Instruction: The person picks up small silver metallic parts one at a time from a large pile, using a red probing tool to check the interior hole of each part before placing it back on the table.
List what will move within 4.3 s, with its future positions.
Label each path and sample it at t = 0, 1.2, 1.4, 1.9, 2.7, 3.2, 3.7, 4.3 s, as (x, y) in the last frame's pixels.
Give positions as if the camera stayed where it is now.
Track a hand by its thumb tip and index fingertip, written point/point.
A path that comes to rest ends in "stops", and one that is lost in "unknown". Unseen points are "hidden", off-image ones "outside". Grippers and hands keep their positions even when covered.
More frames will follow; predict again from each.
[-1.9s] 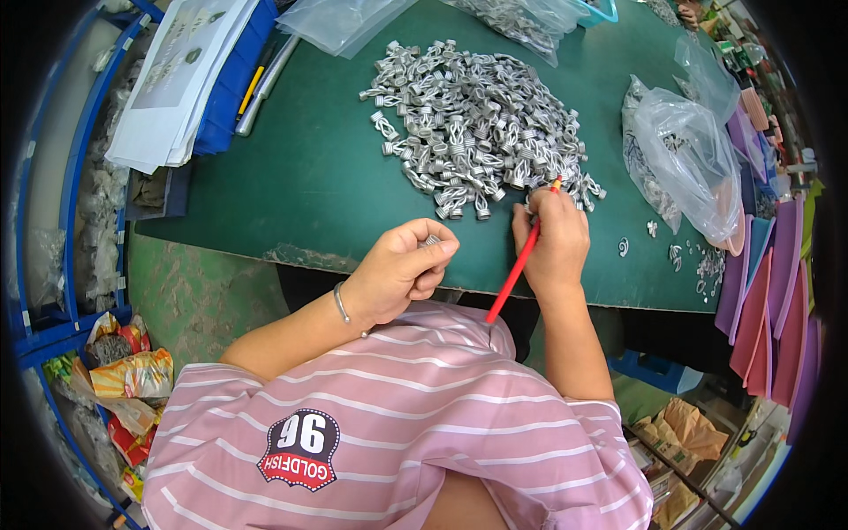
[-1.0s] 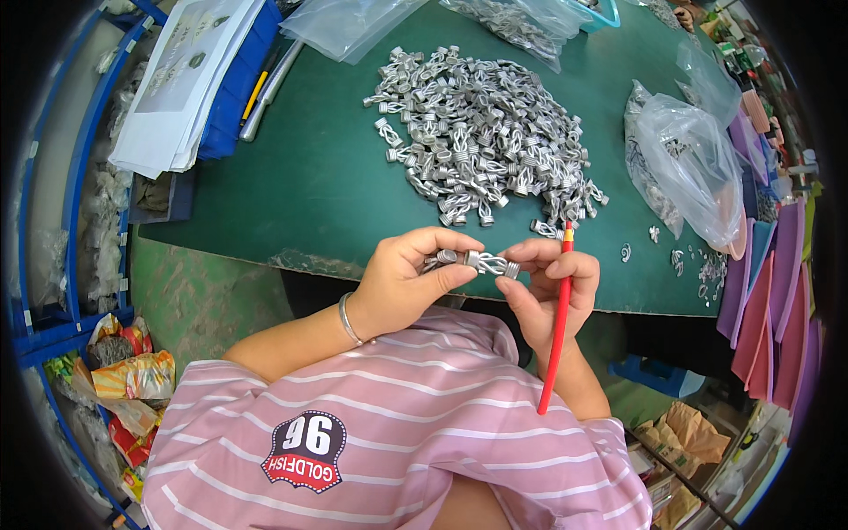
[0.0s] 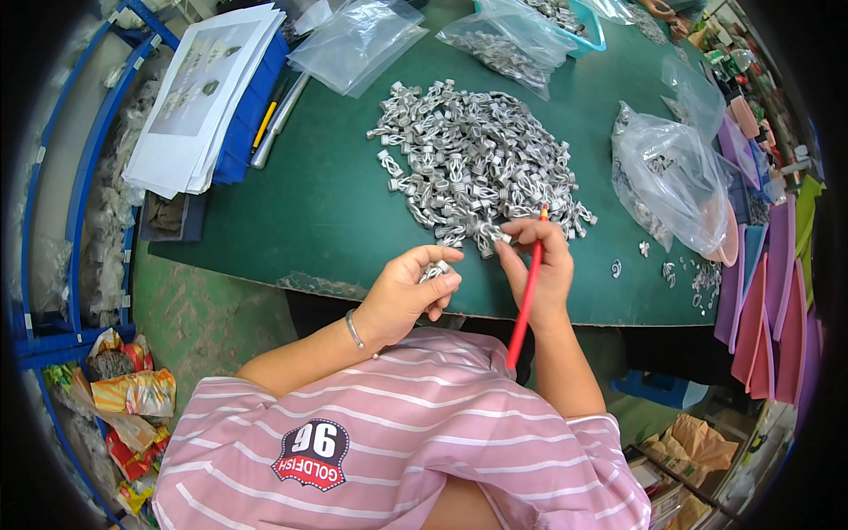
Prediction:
red probing tool: (527, 291) (548, 327) (536, 335) (501, 292) (534, 328) (462, 269) (515, 295) (505, 320)
small silver metal part: (496, 235) (488, 281) (478, 288) (398, 324) hidden hidden hidden hidden
small silver metal part: hidden (480, 243) (480, 243) (487, 244) (472, 284) (402, 271) (414, 281) hidden
small silver metal part: hidden hidden hidden hidden hidden hidden (453, 276) (427, 282)
left hand: (458, 275)/(458, 264) (465, 290)/(470, 272) (462, 276)/(475, 267) (400, 309)/(413, 303) (448, 291)/(453, 275) (428, 271)/(423, 270) (446, 291)/(444, 274) (425, 261)/(445, 254)
right hand: (503, 243)/(520, 238) (497, 299)/(547, 283) (487, 306)/(531, 295) (492, 257)/(506, 252) (491, 295)/(532, 288) (454, 239)/(462, 230) (464, 277)/(486, 260) (458, 280)/(482, 285)

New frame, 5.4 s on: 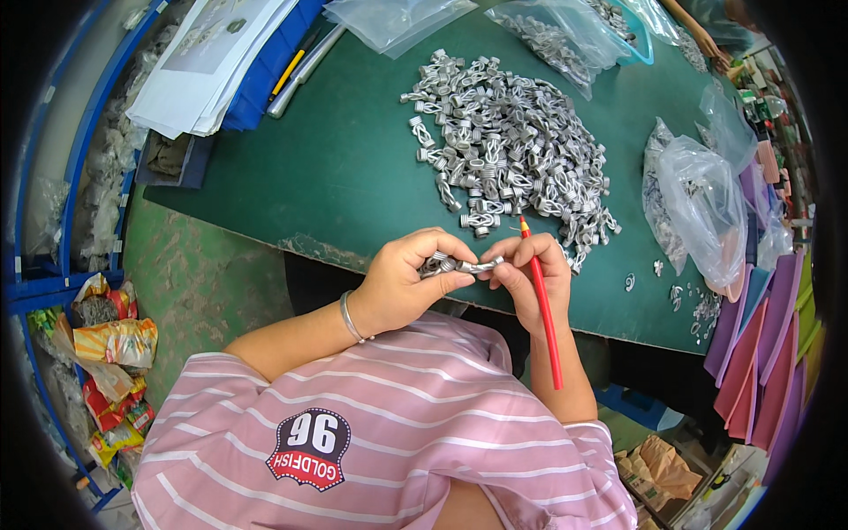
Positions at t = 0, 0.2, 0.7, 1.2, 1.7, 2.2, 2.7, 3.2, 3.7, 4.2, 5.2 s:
red probing tool: (542, 302) (546, 307) (541, 325) (496, 278) (513, 275) (548, 315) (530, 321) (500, 328) (506, 299) (530, 316) (494, 260)
small silver metal part: (480, 266) (487, 274) (487, 272) (380, 324) hidden hidden hidden hidden hidden hidden hidden
small silver metal part: hidden hidden hidden hidden hidden (497, 269) (486, 284) (470, 277) (438, 254) (442, 264) (416, 249)
small silver metal part: hidden hidden hidden hidden (494, 236) (494, 236) (494, 236) (494, 236) (483, 249) (476, 272) (436, 248)
left hand: (467, 281)/(466, 261) (475, 291)/(477, 271) (469, 271)/(474, 254) (393, 323)/(403, 322) (426, 332)/(432, 311) (475, 293)/(481, 261) (471, 298)/(480, 267) (457, 251)/(482, 255) (470, 261)/(469, 239) (474, 287)/(471, 261) (431, 231)/(439, 225)
right hand: (494, 272)/(519, 262) (497, 279)/(522, 270) (487, 291)/(533, 284) (475, 239)/(484, 232) (499, 248)/(524, 237) (509, 268)/(529, 261) (496, 287)/(526, 276) (471, 292)/(510, 299) (489, 265)/(517, 268) (497, 279)/(524, 273) (488, 230)/(499, 229)

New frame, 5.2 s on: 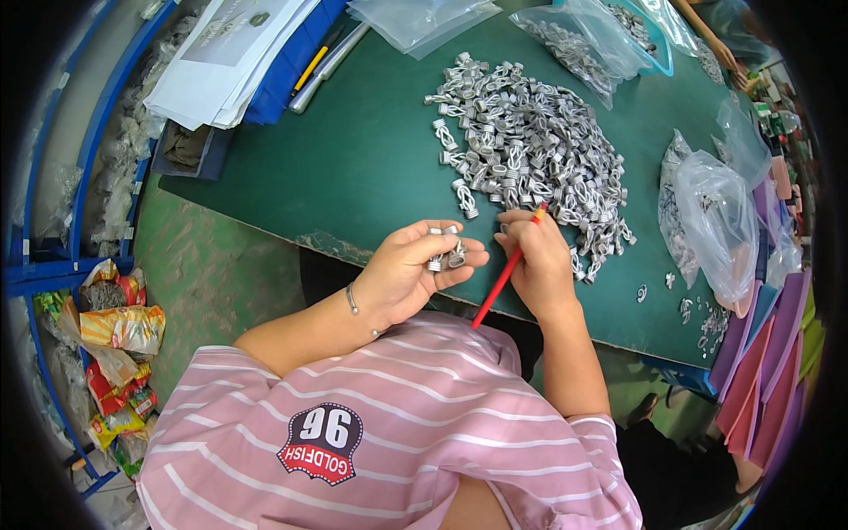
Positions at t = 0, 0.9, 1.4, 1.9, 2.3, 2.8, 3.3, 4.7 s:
red probing tool: (510, 266) (530, 316) (528, 297) (527, 286) (519, 308) (480, 259) (518, 304) (537, 334)
small silver metal part: (435, 252) (452, 257) hidden hidden hidden hidden hidden hidden
small silver metal part: (504, 228) (506, 267) (433, 303) hidden hidden hidden hidden hidden
small silver metal part: hidden (509, 223) (509, 223) (510, 232) (496, 264) (415, 258) (431, 241) hidden
small silver metal part: (465, 199) (465, 199) (465, 199) (465, 199) (465, 199) (465, 199) (470, 251) (480, 293)
left hand: (450, 234)/(458, 229) (483, 274)/(489, 257) (440, 299)/(457, 296) (435, 321)/(447, 307) (472, 271)/(474, 252) (427, 221)/(438, 233) (463, 258)/(457, 228) (510, 310)/(520, 285)
right hand: (506, 236)/(517, 235) (508, 282)/(552, 281) (525, 254)/(546, 264) (520, 249)/(542, 250) (503, 276)/(539, 273) (483, 227)/(501, 229) (491, 257)/(519, 259) (523, 299)/(556, 302)

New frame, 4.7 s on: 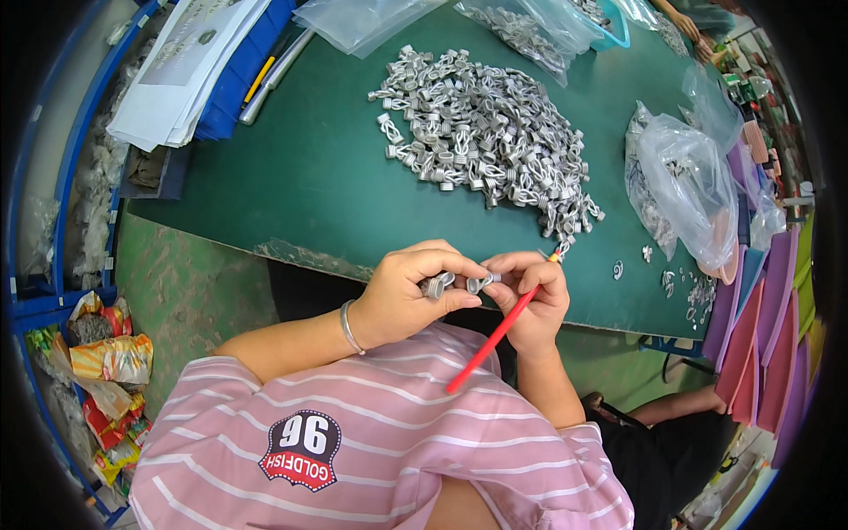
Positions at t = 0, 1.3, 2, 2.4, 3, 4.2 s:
red probing tool: (506, 322) (501, 355) (524, 234) (492, 287) (568, 266) (486, 375)
small silver metal part: hidden hidden hidden (586, 227) (581, 231) (468, 320)
left hand: (473, 299)/(480, 272) (464, 330)/(473, 301) (406, 324)/(414, 305) (456, 272)/(466, 221) (457, 254)/(463, 230) (461, 293)/(480, 297)
right hand: (487, 287)/(523, 287) (491, 322)/(523, 328) (522, 208)/(550, 187) (488, 260)/(499, 241) (588, 240)/(596, 253) (472, 334)/(517, 345)

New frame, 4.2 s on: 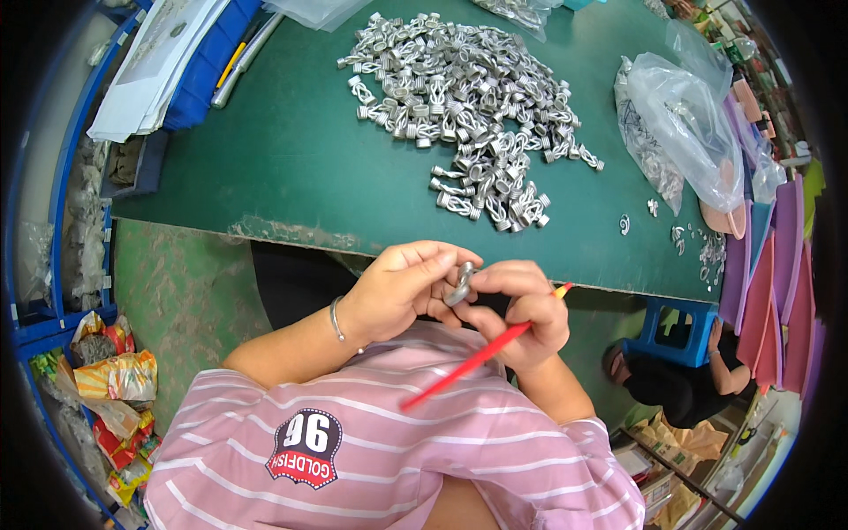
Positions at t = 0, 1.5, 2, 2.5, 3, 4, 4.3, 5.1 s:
red probing tool: (488, 348) (498, 334) (530, 259) (488, 320) (649, 220) (500, 334) (487, 324) (537, 263)
small silver metal part: (460, 284) (420, 265) (410, 291) hidden hidden hidden hidden hidden
small silver metal part: hidden (480, 277) (437, 283) hidden hidden hidden hidden hidden
small silver metal part: hidden (535, 211) (534, 221) (455, 275) hidden hidden hidden hidden
small silver metal part: hidden hidden hidden hidden hidden (469, 284) (474, 273) (407, 270)
small silver metal part: hidden hidden hidden hidden hidden (525, 220) (525, 220) (546, 207)
left hand: (451, 256)/(473, 262) (457, 268)/(470, 256) (435, 250)/(450, 262) (435, 262)/(447, 278) (403, 278)/(408, 268) (454, 296)/(457, 270) (447, 282)/(456, 256) (442, 274)/(448, 264)
right hand: (467, 301)/(520, 309) (476, 305)/(529, 300) (533, 233)/(555, 245) (471, 279)/(509, 285) (674, 171)/(686, 194) (485, 281)/(512, 280) (475, 288)/(531, 283) (551, 226)/(570, 245)

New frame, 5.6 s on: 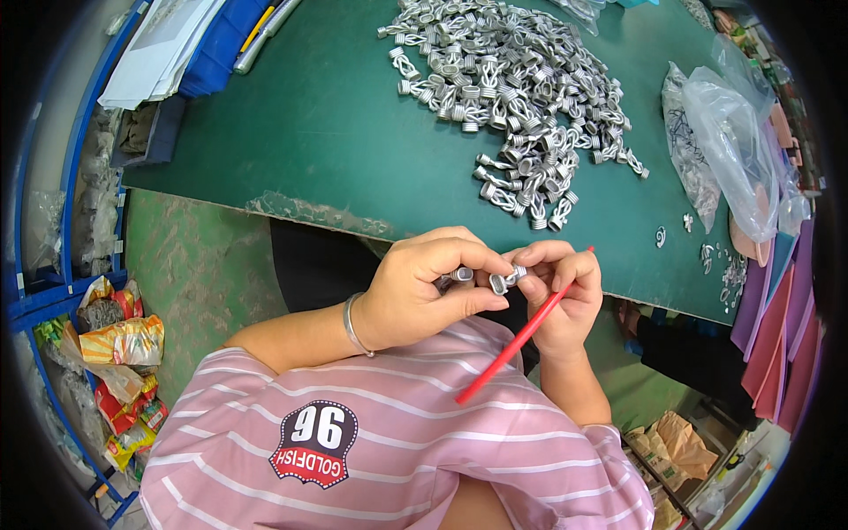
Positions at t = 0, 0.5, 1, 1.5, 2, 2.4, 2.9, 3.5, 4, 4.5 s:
red probing tool: (526, 329) (507, 350) (550, 263) (569, 260) (590, 330) (526, 323) (518, 369) (578, 339) (534, 328) (513, 327)
small silver metal part: (457, 276) (434, 305) hidden hidden hidden hidden hidden hidden hidden hidden
small silver metal part: (507, 278) (491, 287) hidden hidden hidden hidden hidden hidden hidden hidden
small silver metal part: (563, 211) (563, 211) (565, 207) (586, 203) (541, 249) (507, 268) (464, 279) (451, 248) (460, 259) (443, 245)
small silver metal part: (538, 212) (538, 212) (538, 212) (538, 212) (538, 212) (538, 212) (538, 212) (539, 249) (522, 263) (495, 255)
left hand: (497, 294)/(505, 266) (472, 258)/(500, 263) (418, 223)/(421, 227) (456, 300)/(467, 268) (462, 314)/(467, 297) (490, 283)/(499, 253) (469, 240)/(495, 251) (497, 265)/(497, 238) (493, 274)/(503, 248) (478, 261)/(488, 236)
right hand: (522, 279)/(558, 283) (496, 309)/(547, 322) (557, 227)/(582, 241) (586, 223)/(607, 239) (571, 257)/(592, 260) (523, 280)/(563, 284) (512, 297)/(560, 313) (564, 256)/(590, 267) (530, 284)/(577, 292) (495, 290)/(550, 302)

